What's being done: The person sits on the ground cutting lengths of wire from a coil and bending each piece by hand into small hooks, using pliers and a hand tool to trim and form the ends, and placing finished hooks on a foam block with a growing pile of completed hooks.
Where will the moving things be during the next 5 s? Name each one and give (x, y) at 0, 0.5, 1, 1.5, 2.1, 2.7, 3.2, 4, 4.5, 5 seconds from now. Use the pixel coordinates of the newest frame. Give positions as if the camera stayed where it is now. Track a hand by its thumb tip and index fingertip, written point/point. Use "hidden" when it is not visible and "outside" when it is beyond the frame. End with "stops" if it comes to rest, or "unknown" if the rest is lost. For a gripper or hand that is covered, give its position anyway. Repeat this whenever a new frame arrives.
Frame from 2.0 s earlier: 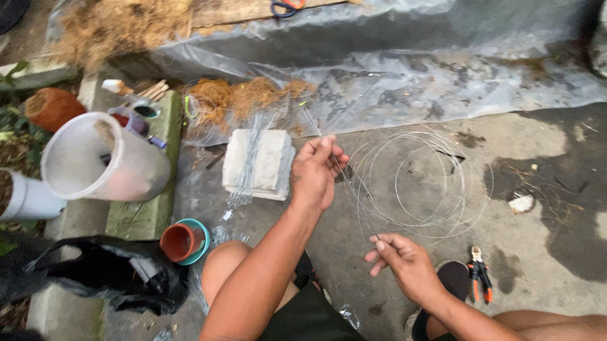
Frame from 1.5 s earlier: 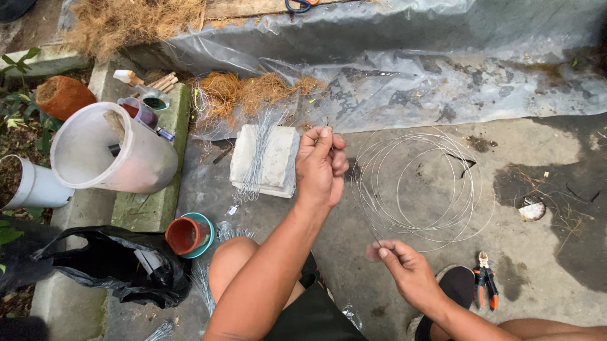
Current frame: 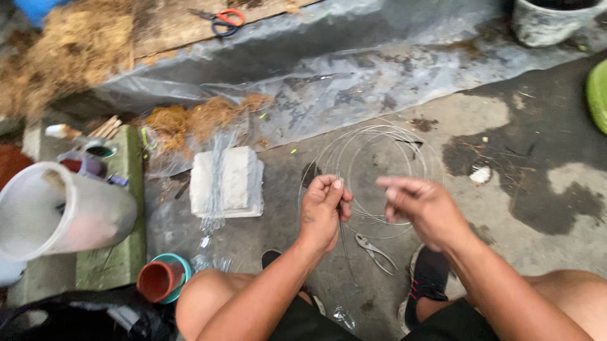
folded wire piece with hooked end: (343, 237) (338, 203) (318, 205) (322, 179) (324, 206) (339, 239) (371, 260) (367, 264) (360, 245) (338, 229)
left hand: (339, 183)/(342, 184) (313, 172)/(318, 170) (286, 167)/(291, 163) (335, 185)/(337, 181) (287, 160)/(289, 157) (332, 186)/(333, 184) (352, 203)/(354, 200) (354, 207)/(357, 204) (343, 191)/(342, 189) (315, 177)/(314, 179)
right hand: (389, 194)/(378, 184) (368, 212)/(369, 208) (349, 243)/(346, 237) (362, 225)/(358, 224) (351, 239)/(346, 239) (367, 216)/(362, 207) (363, 217)/(361, 212) (361, 221)/(361, 215) (354, 226)/(348, 223) (345, 235)/(338, 235)

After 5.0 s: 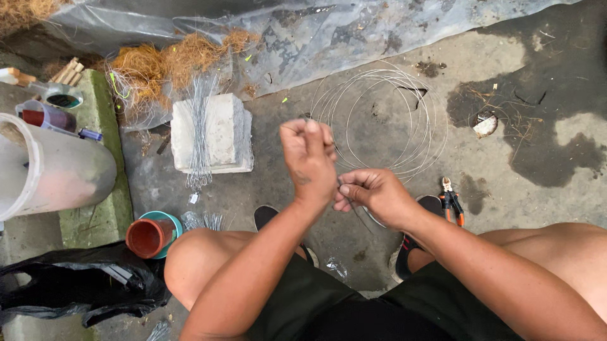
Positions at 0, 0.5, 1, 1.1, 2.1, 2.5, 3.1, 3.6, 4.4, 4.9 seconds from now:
coil of thin silver wire: (375, 125) (377, 125) (377, 123) (377, 122) (386, 121) (386, 116) (386, 118) (389, 118) (386, 122) (383, 122)
folded wire piece with hooked end: (337, 180) (301, 163) (282, 152) (283, 150) (310, 169) (303, 174) (309, 177) (308, 177) (305, 183) (290, 140)
left hand: (312, 122)/(310, 124) (233, 95)/(237, 99) (201, 92)/(205, 96) (197, 92)/(201, 96) (345, 186)/(355, 174) (356, 186)/(350, 183) (359, 190)/(360, 184) (359, 183)/(363, 174) (360, 184)/(360, 177) (307, 134)/(306, 126)
right hand: (344, 187)/(336, 187) (343, 202)/(337, 203) (345, 196)/(341, 195) (346, 194)/(342, 193) (362, 184)/(359, 184) (371, 184)/(372, 185) (372, 183)/(376, 182) (382, 178)/(382, 173) (379, 178)/(381, 174) (395, 154)/(393, 155)

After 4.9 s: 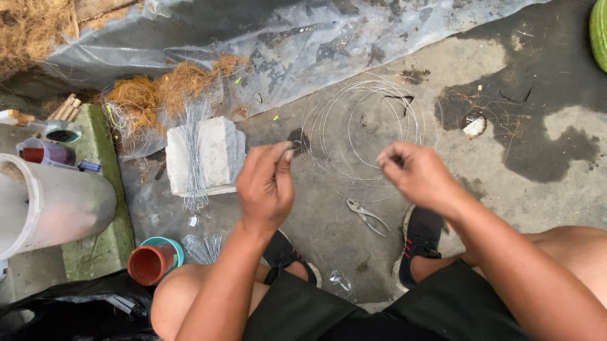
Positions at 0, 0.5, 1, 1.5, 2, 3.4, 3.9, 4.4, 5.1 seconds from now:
folded wire piece with hooked end: (256, 166) (302, 207) (294, 214) stops
left hand: (288, 153)/(286, 145) (341, 215)/(340, 212) (352, 184)/(352, 173) (350, 189)/(348, 183) (344, 184)/(346, 184) (337, 178)/(339, 175) (348, 198)/(341, 195) (348, 200)/(343, 196) (345, 203)/(339, 203)
right hand: (381, 163)/(379, 165) (393, 139)/(393, 141) (359, 179)/(362, 179) (359, 185)/(361, 182) (383, 170)/(376, 167) (345, 199)/(344, 193) (355, 182)/(358, 188) (357, 181)/(356, 189) (353, 192)/(357, 198)

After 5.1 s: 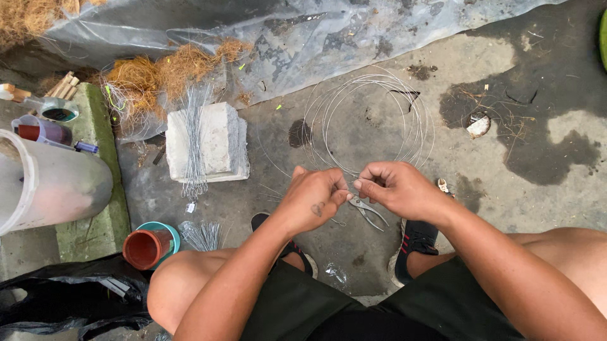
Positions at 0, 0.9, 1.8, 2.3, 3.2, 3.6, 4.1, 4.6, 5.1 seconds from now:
left hand: (348, 196)/(342, 196) (345, 193)/(340, 195) (354, 190)/(349, 192) (360, 196)/(355, 196) (370, 181)/(368, 176) (345, 150)/(349, 152) (343, 156)/(344, 155) (353, 158)/(346, 160) (353, 142)/(350, 150)
right hand: (357, 186)/(360, 192) (366, 185)/(367, 181) (374, 185)/(375, 182) (373, 197)/(383, 195) (375, 167)/(385, 172) (351, 171)/(346, 161) (356, 173)/(348, 166) (356, 172)/(357, 160) (359, 157)/(361, 145)

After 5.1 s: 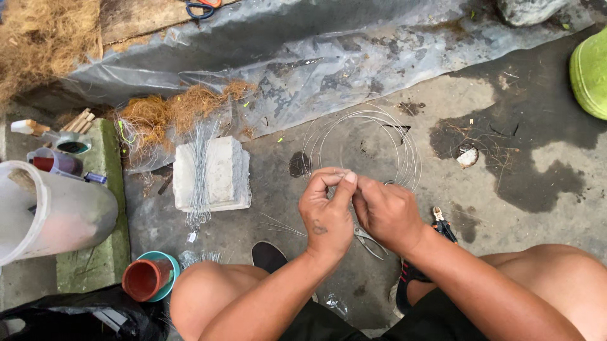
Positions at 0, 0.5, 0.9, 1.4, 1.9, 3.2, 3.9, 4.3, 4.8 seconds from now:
coil of thin silver wire: (362, 159) (359, 159) (361, 162) (354, 164) (350, 163) (365, 162) stops
left hand: (350, 177)/(347, 184) (347, 163)/(344, 169) (293, 138)/(295, 142) (238, 124)/(241, 132) (186, 121)/(198, 129) (281, 178)/(273, 147) (300, 220)/(300, 219) (328, 250)/(329, 248) (344, 245)/(351, 243)
right hand: (356, 190)/(357, 179) (354, 174)/(350, 186) (347, 195)/(346, 212) (329, 219)/(326, 234) (336, 241)/(333, 252) (360, 211)/(365, 212) (419, 203)/(417, 199) (405, 228)/(400, 224) (386, 236)/(387, 234)

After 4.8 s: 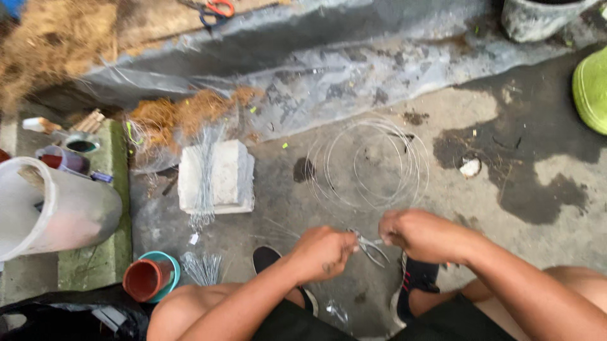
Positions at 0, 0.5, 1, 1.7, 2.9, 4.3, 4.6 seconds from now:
left hand: (347, 251)/(355, 249) (359, 246)/(361, 245) (357, 233)/(357, 236) (362, 235)/(361, 232) (342, 199)/(342, 199) (181, 147)/(192, 154) (176, 159)/(188, 166)
right hand: (390, 243)/(390, 241) (378, 245)/(376, 240) (381, 234)/(381, 226) (375, 232)/(378, 228) (353, 232)/(351, 230) (339, 251)/(337, 254) (347, 238)/(345, 238)

